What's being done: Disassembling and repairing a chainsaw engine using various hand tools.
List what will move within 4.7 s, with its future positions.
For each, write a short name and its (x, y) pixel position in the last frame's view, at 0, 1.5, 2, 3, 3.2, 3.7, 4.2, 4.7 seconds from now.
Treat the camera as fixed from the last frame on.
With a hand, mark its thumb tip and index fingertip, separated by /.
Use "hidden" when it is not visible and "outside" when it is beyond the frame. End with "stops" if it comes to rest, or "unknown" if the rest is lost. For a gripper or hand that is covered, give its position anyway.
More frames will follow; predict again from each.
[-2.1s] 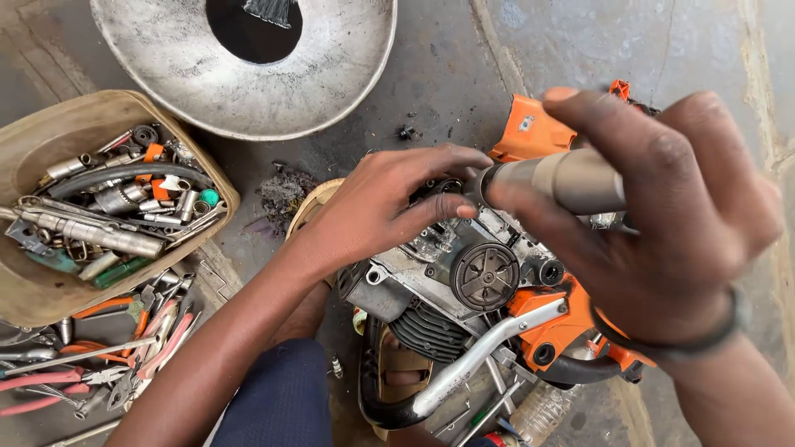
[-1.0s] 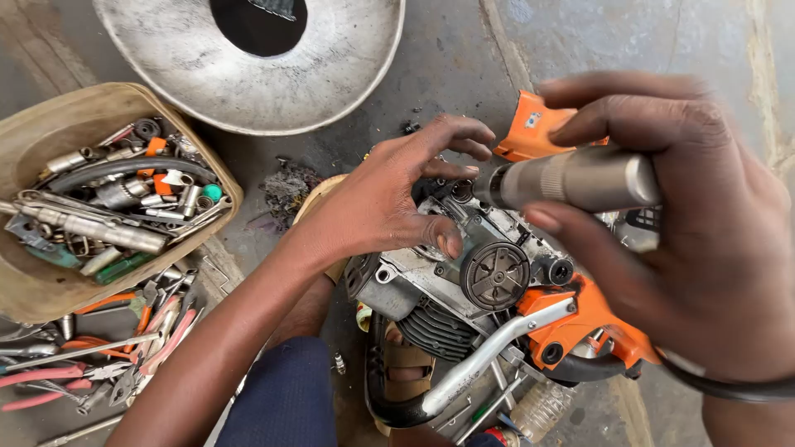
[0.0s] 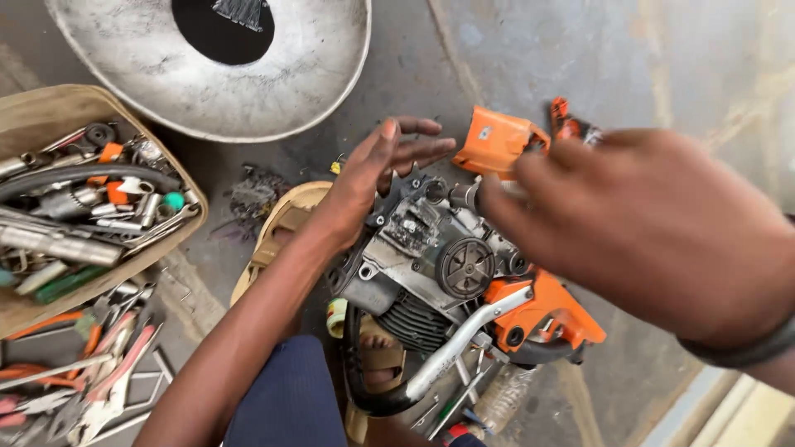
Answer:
steel impact driver: (515, 199) (501, 188) (487, 197) (486, 199) (489, 193) (492, 191) (464, 195) (519, 181)
orange and grey chainsaw body: (466, 283) (446, 279) (438, 280) (430, 280) (429, 278) (437, 275) (439, 283) (453, 282)
left hand: (390, 125)/(436, 130) (418, 141)/(437, 129) (415, 144)/(436, 136) (409, 139)/(435, 139) (408, 137)/(435, 140) (416, 140)/(442, 140) (427, 163)/(441, 147) (415, 168)/(437, 135)
right hand: (536, 232)/(557, 203) (557, 212)/(531, 163) (533, 244)/(539, 194) (530, 221)/(493, 181) (527, 204)/(464, 179) (529, 209)/(503, 177) (483, 202)/(491, 193) (694, 126)/(612, 189)

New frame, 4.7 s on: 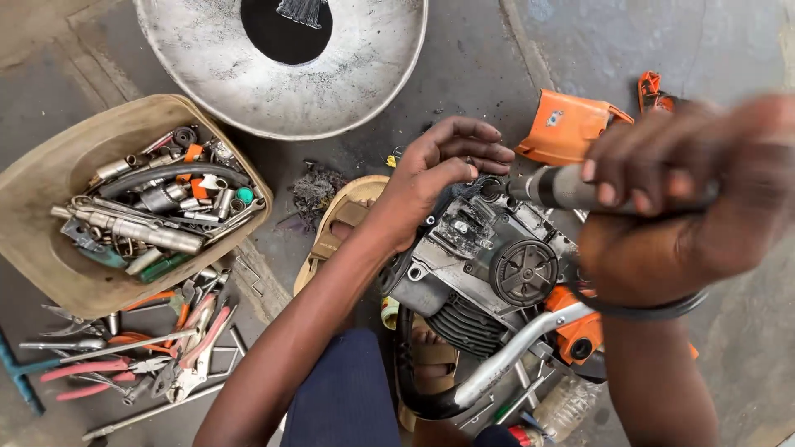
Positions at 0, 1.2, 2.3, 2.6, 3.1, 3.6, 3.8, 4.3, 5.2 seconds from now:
steel impact driver: (590, 189) (561, 197) (564, 204) (620, 179) (618, 180) (605, 191) (633, 189) (622, 190) (637, 197)
left hand: (471, 171)/(495, 135) (471, 165)/(481, 123) (485, 152)/(493, 139) (481, 155)/(490, 138) (483, 158)/(492, 142) (474, 144)/(494, 145) (466, 133)/(491, 142) (453, 128)/(478, 142) (451, 134)/(477, 147)
right hand: outside/(705, 199) (699, 165)/(676, 215) (727, 200)/(674, 216) (747, 149)/(637, 201) (701, 196)/(612, 241) (706, 215)/(672, 237) outside/(695, 193) (759, 135)/(654, 215) (656, 265)/(625, 267)

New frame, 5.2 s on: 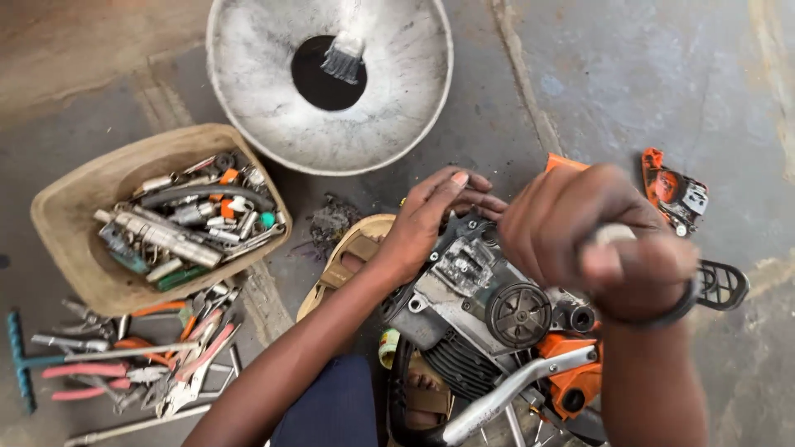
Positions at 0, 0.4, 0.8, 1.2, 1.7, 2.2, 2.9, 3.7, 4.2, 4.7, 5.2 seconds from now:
steel impact driver: (602, 236) (607, 225) (604, 256) (606, 266) (598, 229) (550, 207) (526, 256) (531, 239) (534, 291) (508, 224) (561, 310)
orange and grey chainsaw body: (509, 329) (506, 322) (500, 320) (503, 324) (500, 306) (500, 306) (511, 350) (506, 352) (521, 368) (500, 344) (496, 363)
left hand: (460, 176)/(485, 189) (454, 171)/(479, 184) (455, 170)/(480, 183) (452, 172)/(478, 185) (485, 213)/(486, 151) (605, 242)/(558, 181) (638, 316)/(581, 280) (561, 314)/(531, 270) (593, 293)/(545, 280) (598, 247)/(561, 227) (592, 361)/(575, 328)
right hand: (610, 292)/(598, 300) (683, 173)/(625, 234) (715, 231)/(597, 254) (635, 303)/(593, 319) (717, 242)/(584, 237) (546, 255)/(614, 184) (558, 387)/(572, 380) (558, 389)/(577, 383) (558, 391)/(580, 385) (555, 392)/(574, 386) (550, 394)/(573, 382)

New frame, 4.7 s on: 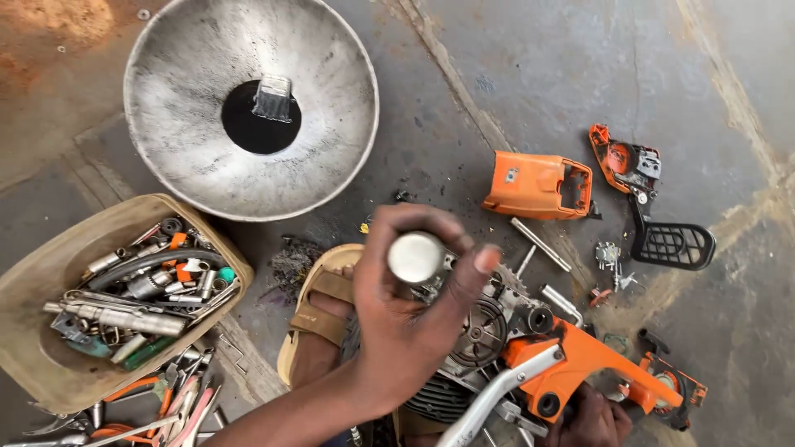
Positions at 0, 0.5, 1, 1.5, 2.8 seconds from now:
steel impact driver: (416, 261) (495, 335) (486, 322) (523, 323) outside
orange and grey chainsaw body: (491, 354) (489, 375) (483, 379) (502, 394) (489, 344)
left hand: (507, 270)/(471, 254) (529, 387)/(514, 351) (538, 343)/(480, 328) (566, 334)/(532, 314) (193, 403)/(211, 390)

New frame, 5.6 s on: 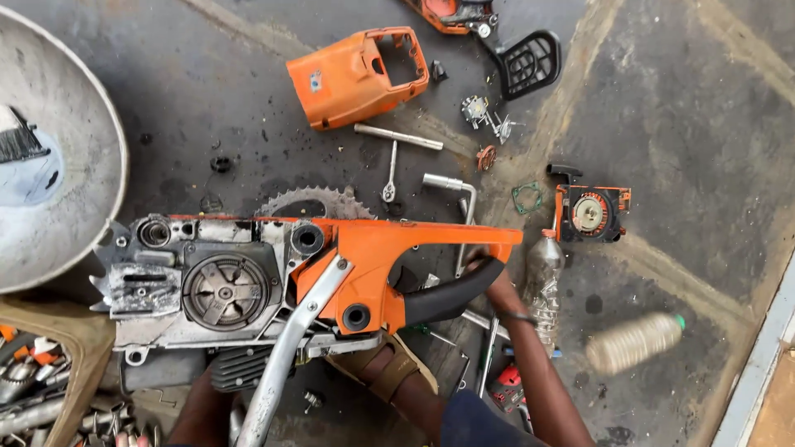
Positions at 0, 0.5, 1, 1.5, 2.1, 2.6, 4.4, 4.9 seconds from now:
orange and grey chainsaw body: (280, 292) (280, 292) (280, 292) (280, 292) (280, 292) (280, 292) (280, 292) (269, 314)
plastic bottle with green cap: (634, 341) (235, 86) stops
right hand: (469, 263)/(469, 260) (434, 318)/(439, 306) (411, 332)/(409, 321) (404, 342)/(395, 340) (412, 339)/(404, 330) (429, 353)/(426, 342) unknown

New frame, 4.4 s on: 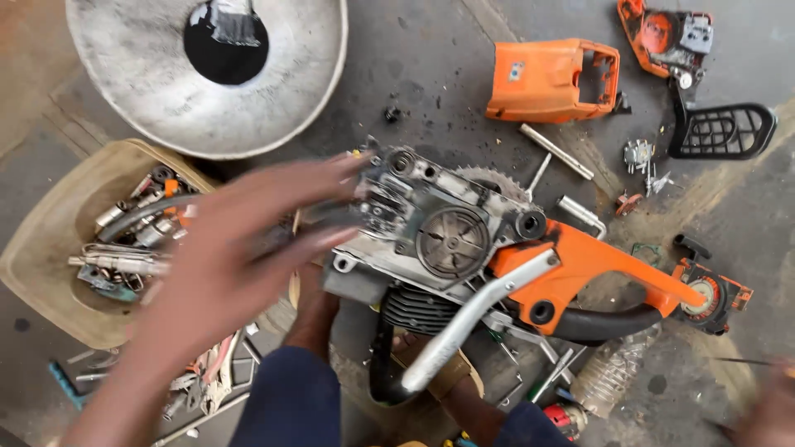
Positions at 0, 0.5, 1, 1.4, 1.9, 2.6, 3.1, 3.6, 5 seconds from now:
orange and grey chainsaw body: (484, 263) (467, 262) (473, 260) (463, 265) (463, 265) (469, 265) stops
yellow T-handle wrench: hidden hidden (693, 116) (440, 133) (445, 134) (420, 133) (431, 167) (438, 161) (466, 127)
left hand: (341, 244)/(345, 185) (413, 171)/(416, 138) (403, 174)/(410, 147) (381, 173)/(411, 140) (387, 173)/(409, 148) (383, 174)/(412, 152) (385, 176)/(410, 151) (377, 176)/(407, 148) (383, 166)/(394, 157)

